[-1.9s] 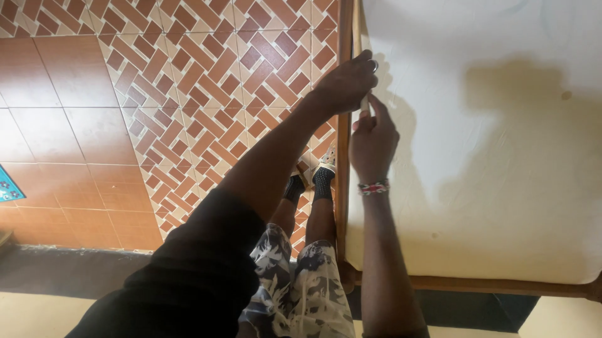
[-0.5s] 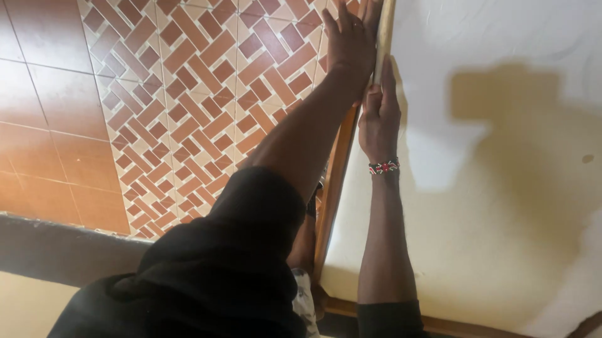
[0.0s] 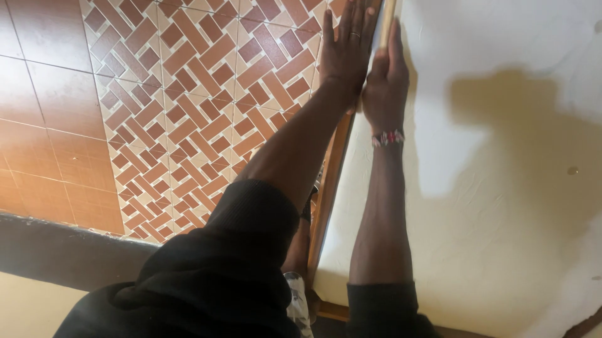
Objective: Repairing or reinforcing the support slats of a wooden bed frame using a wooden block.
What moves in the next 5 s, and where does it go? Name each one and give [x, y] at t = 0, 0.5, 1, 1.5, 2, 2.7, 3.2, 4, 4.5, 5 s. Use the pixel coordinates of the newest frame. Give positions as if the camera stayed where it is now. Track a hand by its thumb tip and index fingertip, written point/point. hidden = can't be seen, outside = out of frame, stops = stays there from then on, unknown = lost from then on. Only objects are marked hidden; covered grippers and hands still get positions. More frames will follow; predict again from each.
light wooden stick: [387, 26] [387, 28] [386, 28] [383, 23] [394, 5] outside outside [385, 36] [377, 58] [371, 63]
left hand: [358, 67]/[370, 13] [359, 58]/[367, 21] [360, 76]/[364, 27] [368, 63]/[365, 24] [344, 66]/[363, 23] [353, 61]/[362, 25] [349, 67]/[358, 26] [354, 71]/[358, 32] [350, 67]/[357, 31] [353, 78]/[360, 24]
right hand: [389, 50]/[402, 16] [378, 71]/[393, 44] [374, 76]/[393, 45] [373, 63]/[396, 30] [391, 18]/[399, 2] [387, 37]/[405, 2] [389, 23]/[401, 1] [376, 92]/[373, 80] [372, 117]/[374, 94] [356, 133]/[372, 106]

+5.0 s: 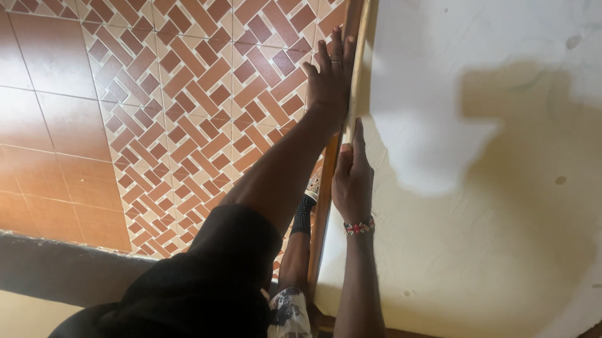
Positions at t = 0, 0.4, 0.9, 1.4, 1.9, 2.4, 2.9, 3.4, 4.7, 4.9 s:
light wooden stick: [357, 80] [360, 56] [369, 13] [367, 12] [365, 11] [365, 34] [358, 51] [357, 89] [346, 127] [346, 133]
left hand: [344, 92]/[346, 41] [344, 76]/[344, 35] [346, 81]/[346, 37] [343, 75]/[341, 39] [347, 85]/[344, 46] [347, 80]/[345, 44] [353, 83]/[345, 40] [333, 123]/[344, 59] [335, 87]/[338, 83] [333, 110]/[337, 71]
right hand: [348, 148]/[361, 121] [356, 113]/[369, 82] [371, 26]/[375, 2] [368, 7]/outside [361, 37]/[375, 4] [361, 77]/[371, 46] [355, 96]/[372, 63] [355, 129]/[344, 148] [348, 161]/[332, 188] [348, 171]/[335, 200]

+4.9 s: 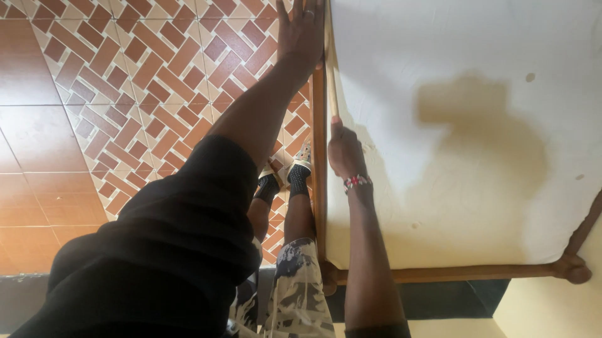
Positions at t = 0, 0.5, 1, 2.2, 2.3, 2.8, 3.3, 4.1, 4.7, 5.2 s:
light wooden stick: [331, 77] [328, 88] [331, 110] [344, 15] [346, 3] outside [350, 13] outside outside outside
left hand: [314, 62]/[313, 18] [312, 69]/[312, 31] [315, 50]/[315, 15] [324, 38]/outside [325, 40]/[327, 0] [327, 89]/[325, 46] [337, 53]/outside [322, 44]/outside [319, 27]/outside [320, 33]/outside
right hand: [338, 115]/[330, 150] [335, 130]/[329, 155] [337, 158]/[331, 171] [353, 71]/[339, 105] [353, 57]/[340, 93] [344, 21]/[328, 53] [354, 68]/[340, 96] [351, 21]/[335, 45] [327, 67]/[345, 12] [339, 68]/[351, 10]

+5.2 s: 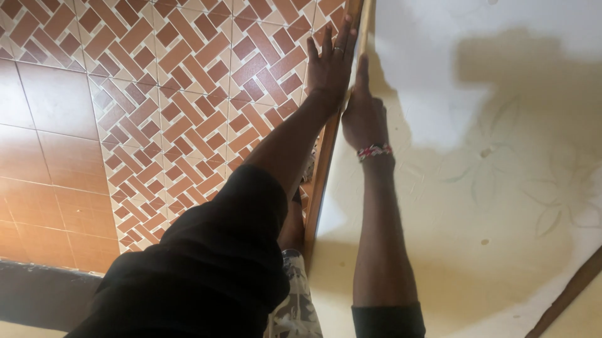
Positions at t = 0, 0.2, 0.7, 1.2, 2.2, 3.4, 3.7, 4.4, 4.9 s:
light wooden stick: [364, 39] [363, 54] [375, 16] [364, 5] [369, 0] outside [377, 6] [381, 9] [384, 12]
left hand: [340, 70]/[350, 23] [338, 74]/[348, 29] [341, 63]/[350, 28] [339, 67]/[352, 30] [341, 64]/[350, 29] [347, 72]/[353, 35] [346, 70]/[355, 35] [340, 84]/[351, 34] [353, 68]/[356, 31]
right hand: [354, 109]/[373, 61] [354, 112]/[373, 74] [368, 51]/[388, 9] [356, 47]/[376, 5] [361, 51]/[379, 12] [371, 4]/outside [367, 50]/[387, 11] outside [396, 26]/[374, 68]

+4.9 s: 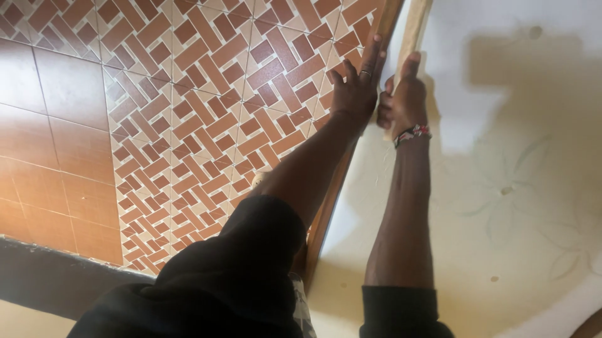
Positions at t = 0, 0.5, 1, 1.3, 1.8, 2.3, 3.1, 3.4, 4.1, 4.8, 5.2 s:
light wooden stick: [412, 38] [407, 46] [399, 36] [414, 4] outside outside [384, 67] [381, 70] [385, 102] [369, 142] [368, 131]
left hand: [372, 88]/[380, 51] [367, 84]/[380, 50] [367, 91]/[377, 53] [363, 91]/[377, 52] [364, 92]/[378, 55] [363, 91]/[377, 57] [354, 101]/[369, 55] [357, 111]/[367, 51] [358, 104]/[374, 57] [350, 127]/[367, 92] [347, 128]/[362, 89]
right hand: [423, 52]/[396, 91] [406, 70]/[385, 112] [400, 68]/[378, 109] [415, 9]/[388, 54] outside/[404, 28] outside/[398, 37] [385, 96]/[356, 135] [382, 82]/[359, 117] [382, 126]/[367, 156] [369, 160]/[355, 189] [370, 148]/[363, 178]

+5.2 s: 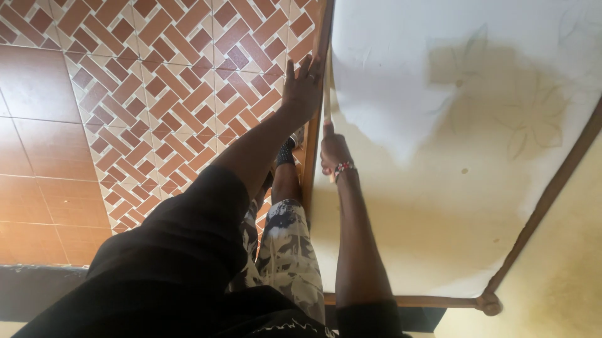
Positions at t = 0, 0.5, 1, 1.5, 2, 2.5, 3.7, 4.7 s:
light wooden stick: [327, 101] [331, 108] [332, 116] [331, 125] [325, 142] [320, 155] [326, 155] [320, 180]
left hand: [312, 105]/[320, 68] [324, 116]/[323, 85] [316, 110]/[327, 74] [315, 108]/[328, 67] [312, 149]/[317, 111] [311, 173]/[311, 142] [314, 161]/[319, 133] [311, 177]/[313, 147]
right hand: [332, 117]/[330, 145] [334, 125]/[331, 153] [335, 136]/[335, 164] [335, 146]/[331, 174] [331, 159]/[317, 187] [320, 173]/[315, 187] [327, 170]/[325, 196] [324, 193]/[321, 220]

